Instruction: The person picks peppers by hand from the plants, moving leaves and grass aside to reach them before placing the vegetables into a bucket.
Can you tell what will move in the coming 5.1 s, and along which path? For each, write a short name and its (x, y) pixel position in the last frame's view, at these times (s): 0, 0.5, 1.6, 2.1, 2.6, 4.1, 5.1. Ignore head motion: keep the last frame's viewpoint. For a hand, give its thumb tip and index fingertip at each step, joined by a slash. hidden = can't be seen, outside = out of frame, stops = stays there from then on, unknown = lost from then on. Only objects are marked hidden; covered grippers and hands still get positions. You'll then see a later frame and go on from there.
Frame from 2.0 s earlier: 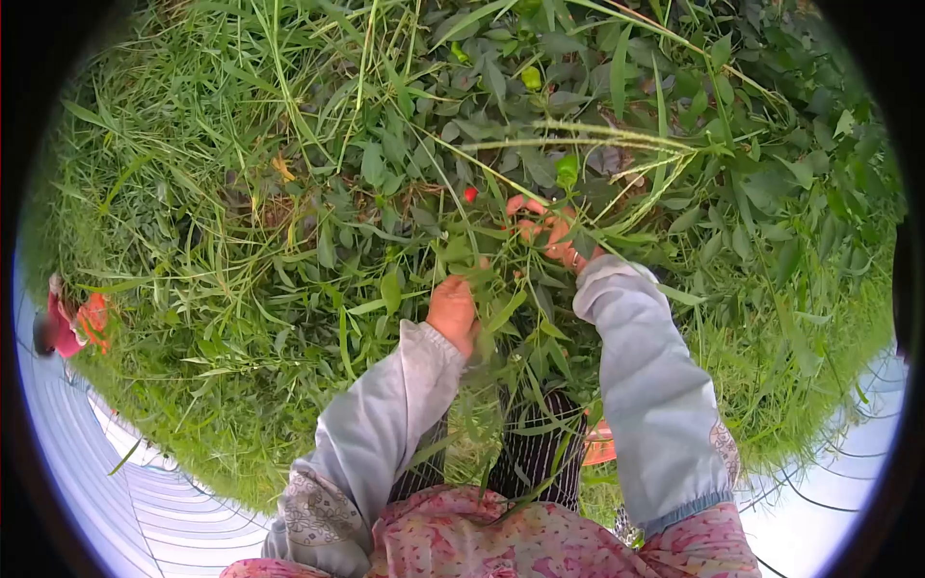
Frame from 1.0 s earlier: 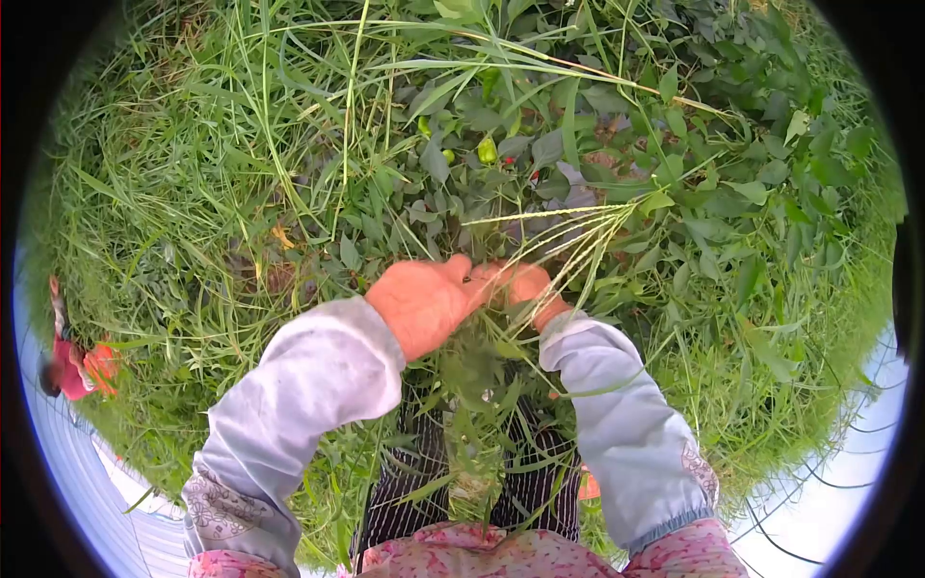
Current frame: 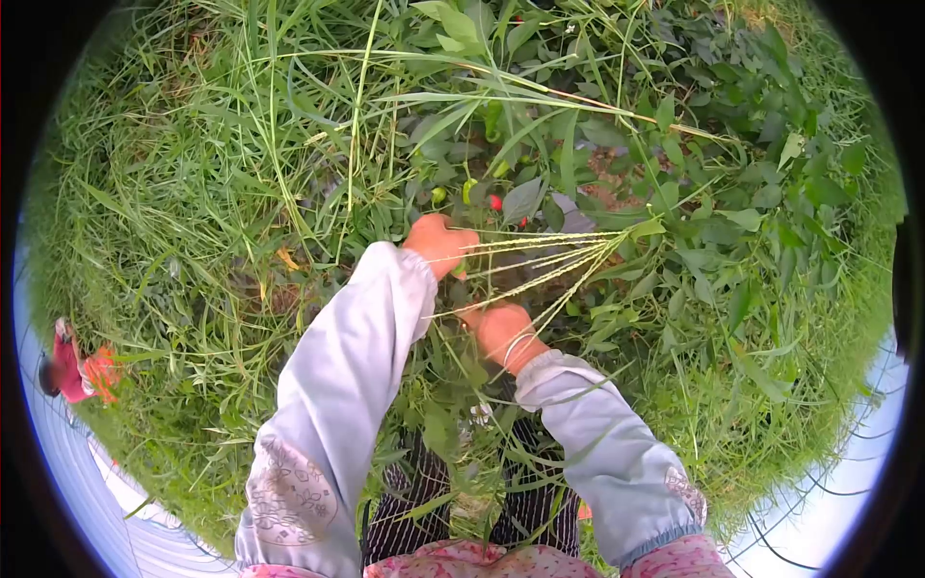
leafy pepper plant: (460, 289) (441, 291) (450, 347) (437, 340) (442, 360) (478, 362) (447, 318)
large red pepper: (494, 202) (494, 202) (484, 330) (471, 408) (505, 467) (568, 383) hidden
small red pepper: hidden (529, 356) (529, 356) (529, 356) (529, 356) (529, 356) (536, 390)
left hand: (471, 237)/(463, 233) (442, 310)/(444, 279) (489, 394)/(493, 360) (483, 349)/(482, 323) (493, 349)/(494, 330) (505, 358)/(500, 333) (449, 326)/(463, 314)
right hand: (471, 324)/(463, 308) (476, 336)/(470, 320) (498, 369)/(503, 332) (487, 439)/(498, 412) (516, 498)/(522, 478) (577, 420)/(567, 411) (517, 402)/(521, 392)

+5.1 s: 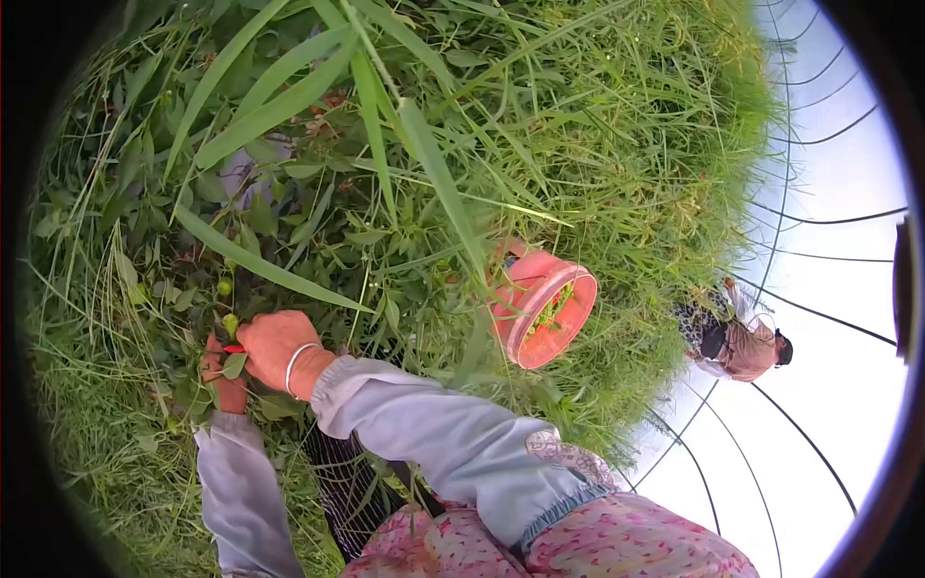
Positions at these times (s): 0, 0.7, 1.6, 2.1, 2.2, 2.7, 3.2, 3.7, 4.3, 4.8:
leafy pepper plant: (210, 340) (223, 339) (227, 349) (218, 376) (219, 378) (208, 382) (204, 368) (208, 372) (213, 375) (219, 368)
small red pepper: (234, 348) (610, 310) hidden hidden hidden hidden hidden hidden hidden hidden
handful of green peppers: (228, 324) (228, 324) (228, 324) (228, 324) (225, 350) (243, 325) (265, 296) (267, 301) (261, 292) (269, 274)
left hand: (214, 343)/(220, 323) (230, 346)/(216, 323) (249, 349)/(226, 327) (241, 362)/(226, 336) (240, 361)/(226, 335) (226, 380)/(225, 336) (220, 382)/(220, 342) (222, 372)/(222, 350) (224, 383)/(228, 356) (234, 372)/(233, 348)
right hand: (254, 361)/(258, 348) (601, 310)/(588, 305) (512, 295)/(509, 297) (241, 343)/(231, 328) (227, 361)/(216, 343) (235, 389)/(221, 369) (239, 296)/(236, 298) (227, 293)/(243, 290) (223, 291)/(235, 292) (238, 265)/(243, 267)

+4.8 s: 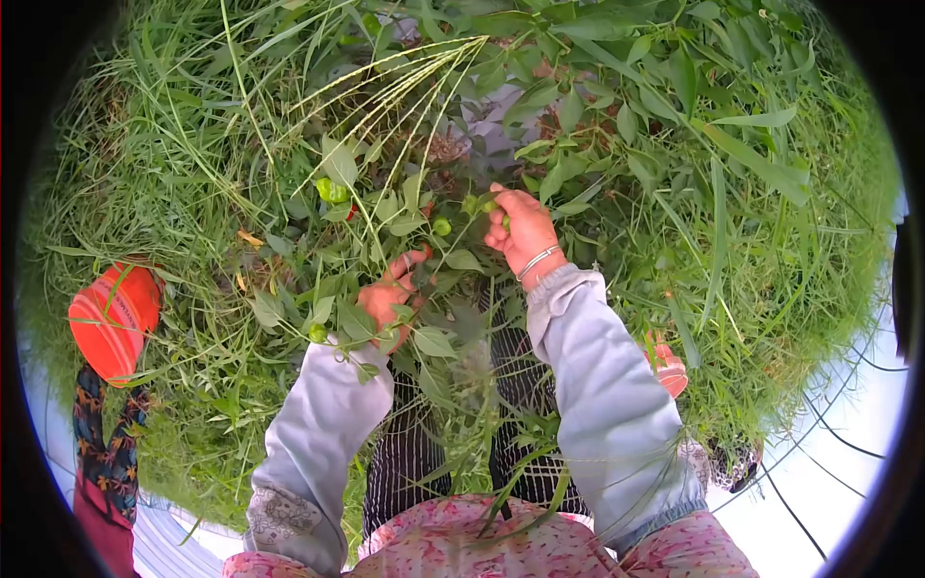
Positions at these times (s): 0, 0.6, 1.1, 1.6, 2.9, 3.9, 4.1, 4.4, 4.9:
leafy pepper plant: (390, 267) (383, 277) (377, 278) (371, 277) (384, 281) (405, 316) (405, 322) (412, 325) (414, 323)
handful of green peppers: (500, 217) (544, 176) (526, 173) (509, 171) (506, 186) (489, 201) (497, 221) (516, 251) (563, 219)
left hand: (410, 283)/(420, 258) (392, 281)/(398, 263) (394, 292)/(401, 259) (394, 292)/(399, 265) (405, 297)/(413, 276) (415, 313)/(428, 288) (412, 312)/(426, 291) (405, 315)/(422, 288) (404, 312)/(425, 288)
right hand: (495, 190)/(493, 194) (548, 158)/(541, 168) (460, 233)/(464, 189) (492, 176)/(501, 176) (512, 167)/(498, 173) (472, 223)/(491, 193) (484, 247)/(501, 218) (496, 247)/(505, 243) (569, 194)/(567, 197)

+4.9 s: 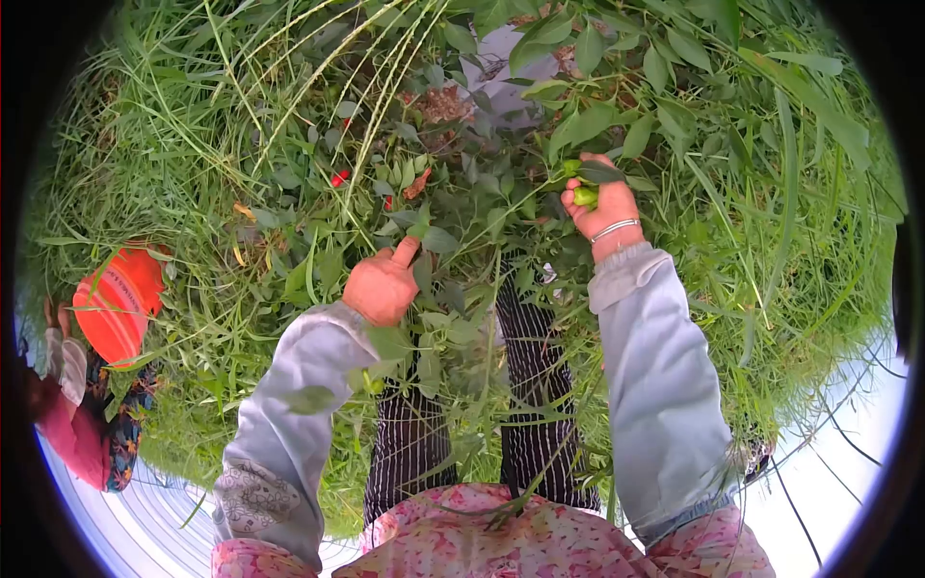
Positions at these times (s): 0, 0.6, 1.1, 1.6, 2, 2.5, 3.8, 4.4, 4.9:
leafy pepper plant: (412, 296) (367, 300) (361, 300) (364, 296) (388, 290) (345, 278) (360, 285) (360, 294) (410, 298)
handful of green peppers: (581, 185) (449, 230) (410, 235) (439, 289) (447, 306) (693, 415) hidden hidden hidden
left hand: (400, 285)/(424, 257) (368, 287)/(379, 247) (374, 291)/(374, 247) (381, 287)/(388, 251) (376, 289)/(402, 266) (339, 281)/(361, 255) (354, 282)/(362, 254) (363, 283)/(360, 255) (405, 287)/(401, 257)
right hand: (587, 154)/(585, 157) (433, 236)/(429, 218) (396, 248)/(399, 225) (427, 298)/(425, 281) (441, 314)/(435, 298) (708, 403)/(700, 385) (469, 261)/(465, 258) (401, 219)/(408, 211) (430, 202)/(429, 193)

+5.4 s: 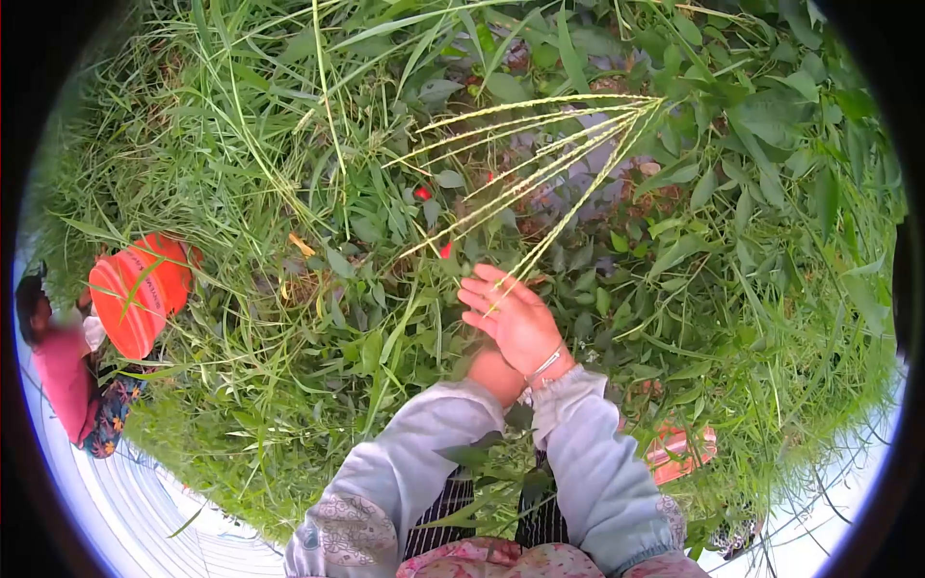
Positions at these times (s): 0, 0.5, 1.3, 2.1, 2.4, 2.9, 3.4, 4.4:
leafy pepper plant: (491, 405) (476, 367) (574, 397) (552, 412) stops
left hand: (519, 360)/(522, 339) (475, 330)/(480, 308) (604, 435)/(598, 363) (509, 282)/(525, 247) (490, 306)/(509, 282) (561, 358)/(587, 335) (675, 506)/(677, 501) (665, 345)/(666, 332)
right hand: (493, 288)/(480, 269) (504, 292)/(490, 269) (560, 411)/(550, 350) (692, 453)/(686, 449) (673, 474)/(671, 474) (673, 439)/(677, 418) (611, 385)/(634, 358) (608, 384)/(609, 382)

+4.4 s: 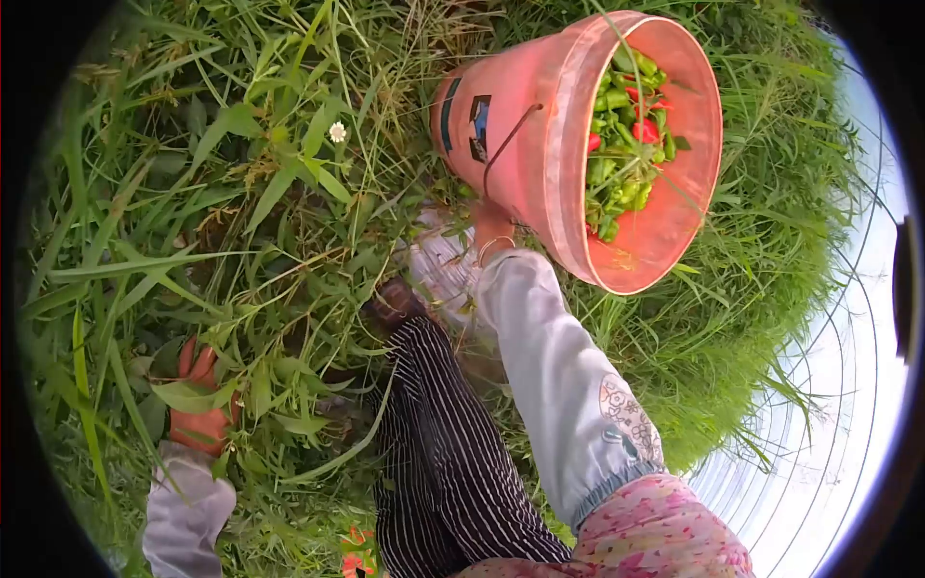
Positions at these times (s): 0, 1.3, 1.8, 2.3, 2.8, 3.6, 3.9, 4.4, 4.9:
clump of long grass: hidden hidden hidden hidden hidden hidden hidden outside (243, 542)
left hand: (227, 382)/(230, 347) (212, 370)/(211, 336) (174, 352)/(177, 329) (207, 382)/(202, 350) (233, 406)/(227, 382) outside/(295, 576) (241, 561)/(195, 542) outside (244, 520)/(234, 511)
right hand: (471, 211)/(476, 200) (413, 241)/(421, 227) (585, 337)/(550, 330) (533, 411)/(511, 391) (451, 524)/(440, 509) (411, 538)/(395, 528) (385, 552)/(370, 543) (222, 572)/(209, 562) (295, 513)/(285, 500)

